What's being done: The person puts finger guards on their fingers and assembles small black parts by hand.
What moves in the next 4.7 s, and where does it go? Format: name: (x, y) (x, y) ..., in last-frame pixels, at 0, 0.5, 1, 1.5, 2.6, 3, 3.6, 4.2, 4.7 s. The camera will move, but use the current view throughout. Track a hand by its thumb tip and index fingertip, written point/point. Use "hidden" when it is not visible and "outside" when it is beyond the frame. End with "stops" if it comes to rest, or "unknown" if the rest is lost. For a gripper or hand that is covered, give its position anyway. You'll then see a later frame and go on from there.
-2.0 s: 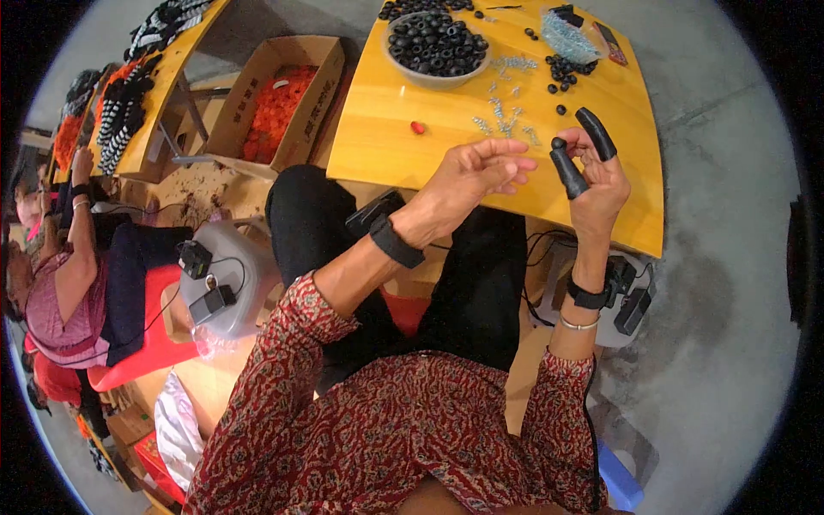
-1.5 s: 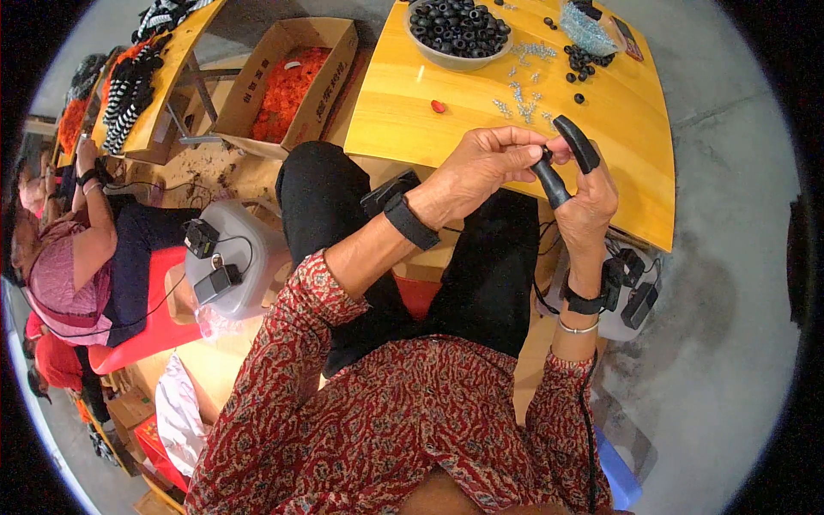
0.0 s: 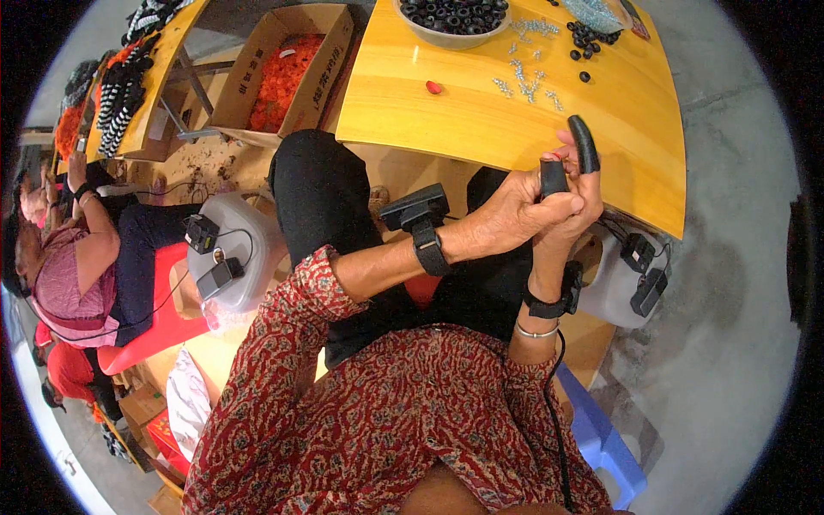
black round plastic bead: hidden hidden hidden hidden (532, 149) (531, 147) (535, 133) (546, 135) (542, 139)
left hand: (577, 200)/(563, 218) (557, 146)/(569, 162) (560, 147)/(562, 156) (571, 182)/(570, 192) (530, 144)/(548, 143) (529, 142)/(546, 139) (527, 131)/(546, 125) (535, 136)/(552, 120) (530, 126)/(549, 131)
right hand: (563, 161)/(575, 131) (567, 148)/(582, 122) (589, 197)/(563, 123) (596, 211)/(558, 144) (565, 72)/(557, 56) (574, 73)/(571, 59) (564, 78)/(566, 70) (578, 151)/(587, 138) (580, 163)/(584, 152)

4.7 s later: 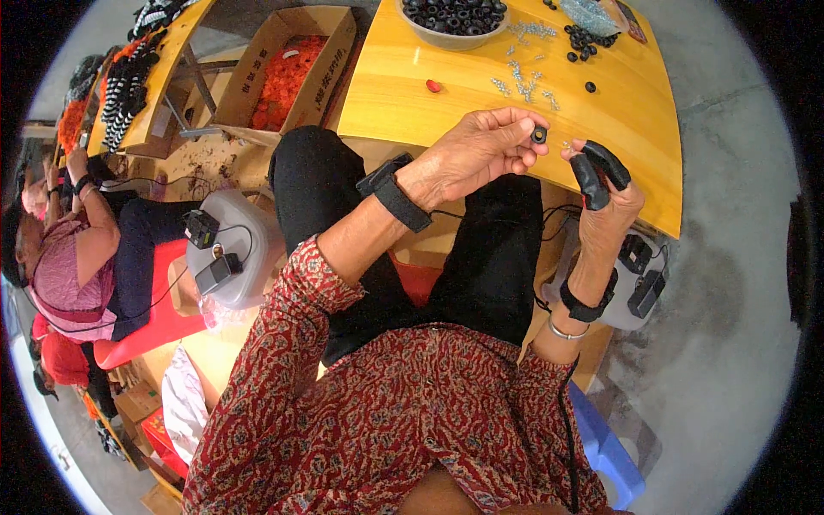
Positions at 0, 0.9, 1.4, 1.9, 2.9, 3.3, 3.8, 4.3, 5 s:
black round plastic bead: (538, 134) (556, 161) (546, 165) (544, 155) (541, 163) (538, 158) (542, 158) (535, 155) (556, 164)
left hand: (526, 121)/(545, 126) (550, 152)/(567, 160) (535, 154)/(550, 166) (536, 147)/(551, 154) (535, 156)/(549, 163) (534, 151)/(548, 159) (536, 152)/(552, 159) (531, 150)/(545, 148) (544, 159)/(558, 160)
right hand: (575, 157)/(579, 146) (557, 174)/(570, 153) (552, 162)/(552, 147) (617, 71)/(617, 64) (600, 64)/(599, 52) (605, 64)/(604, 60) (598, 62)/(604, 57) (597, 99)/(606, 82) (568, 178)/(571, 156)

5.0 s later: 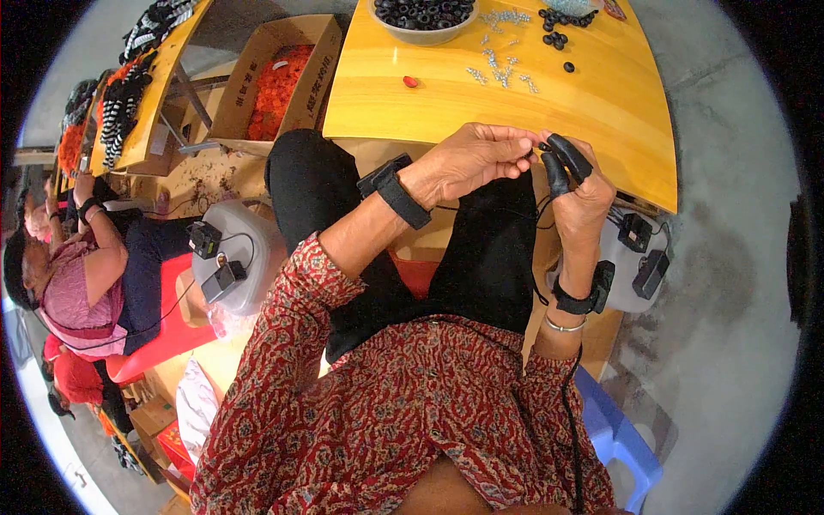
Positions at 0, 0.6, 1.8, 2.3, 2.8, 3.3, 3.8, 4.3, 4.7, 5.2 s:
black round plastic bead: (539, 145) (541, 151) (533, 154) (541, 155) (543, 159) stops
small metal insert: hidden (541, 158) (551, 172) (545, 168) stops
left hand: (526, 141)/(541, 142) (529, 145)/(541, 150) (525, 150)/(541, 148) (528, 148)/(542, 147) (529, 152)/(543, 151) (528, 150)/(545, 149) (530, 158)/(549, 154) (531, 159)/(547, 156) stops
right hand: (552, 158)/(552, 135) (545, 163)/(556, 145) (552, 182)/(569, 173) (549, 181)/(560, 170) stops

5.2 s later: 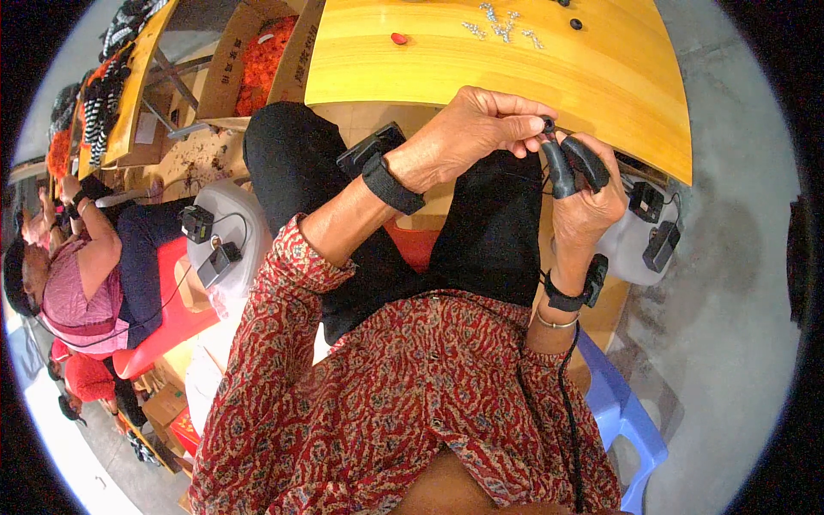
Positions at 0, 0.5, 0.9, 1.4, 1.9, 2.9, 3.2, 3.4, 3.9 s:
black round plastic bead: (547, 125) (546, 125) (546, 126) (545, 126) (541, 129) (548, 150) stops
left hand: (539, 124)/(550, 118) (542, 130)/(552, 121) (545, 131)/(556, 122) (544, 132)/(554, 122) (543, 139)/(554, 129) (545, 158)/(560, 153) (546, 151)/(560, 151) (546, 149)/(559, 148) (543, 147)/(556, 143)
right hand: (557, 147)/(568, 139) (552, 146)/(567, 143) (548, 150)/(565, 144) (549, 148)/(565, 143) (547, 151)/(562, 143) (533, 165)/(563, 129) stops

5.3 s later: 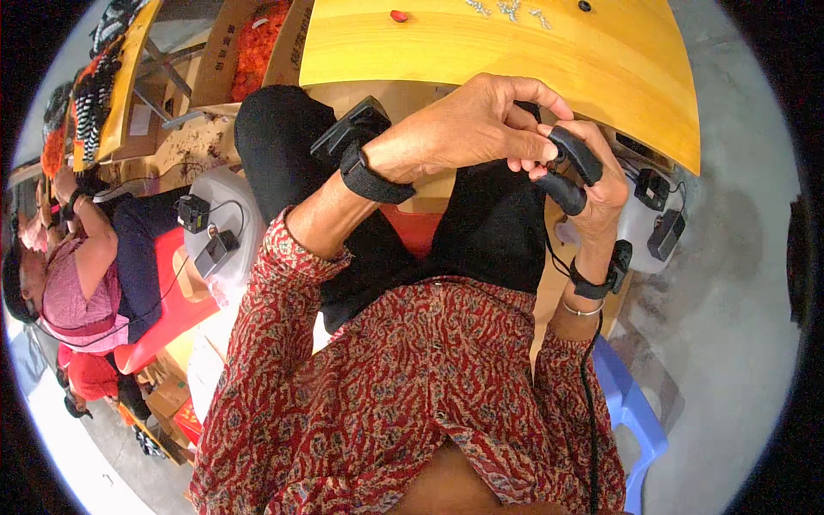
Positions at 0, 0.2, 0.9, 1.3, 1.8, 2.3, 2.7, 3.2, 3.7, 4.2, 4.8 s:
black round plastic bead: (558, 151) (561, 152) (582, 149) (583, 153) (588, 169) (588, 172) (589, 176) (596, 174) (605, 177) (673, 188) hidden
left hand: (559, 155)/(568, 124) (562, 155)/(573, 123) (568, 202)/(600, 126) (567, 199)/(599, 130) (567, 213)/(610, 146) (566, 214)/(609, 148) (566, 217)/(610, 152) (577, 215)/(617, 155) (570, 221)/(604, 110) (562, 145)/(567, 81) (556, 134)/(566, 97)
right hand: (533, 166)/(545, 129) (534, 167)/(549, 133) (557, 159)/(579, 137) (555, 166)/(583, 140) (552, 178)/(588, 151) (559, 180)/(589, 152) (560, 179)/(586, 161) (567, 179)/(595, 157) (581, 174)/(600, 158) (662, 185)/(679, 173) (706, 183)/(709, 185)

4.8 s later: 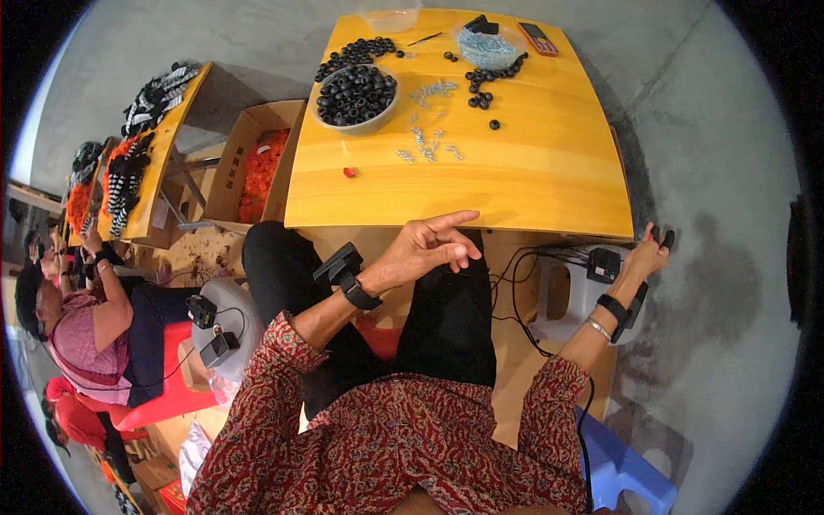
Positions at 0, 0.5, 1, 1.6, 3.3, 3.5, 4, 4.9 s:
black round plastic bead: (494, 125) (494, 125) (472, 148) (441, 182) (433, 176) (435, 174) (445, 187) hidden
left hand: (465, 248)/(476, 214) (471, 243)/(486, 215) (453, 215)/(469, 195) (427, 180)/(441, 170) (420, 182)/(436, 164) (422, 178)/(438, 162) (435, 191)/(449, 178) (447, 218)/(464, 215)
right hand: (653, 233)/(655, 233) (570, 151)/(576, 142) (496, 125)/(505, 119) (440, 189)/(441, 169) (471, 123)/(478, 119) (474, 147)/(478, 134) (460, 201)/(464, 176) (457, 229)/(459, 202)

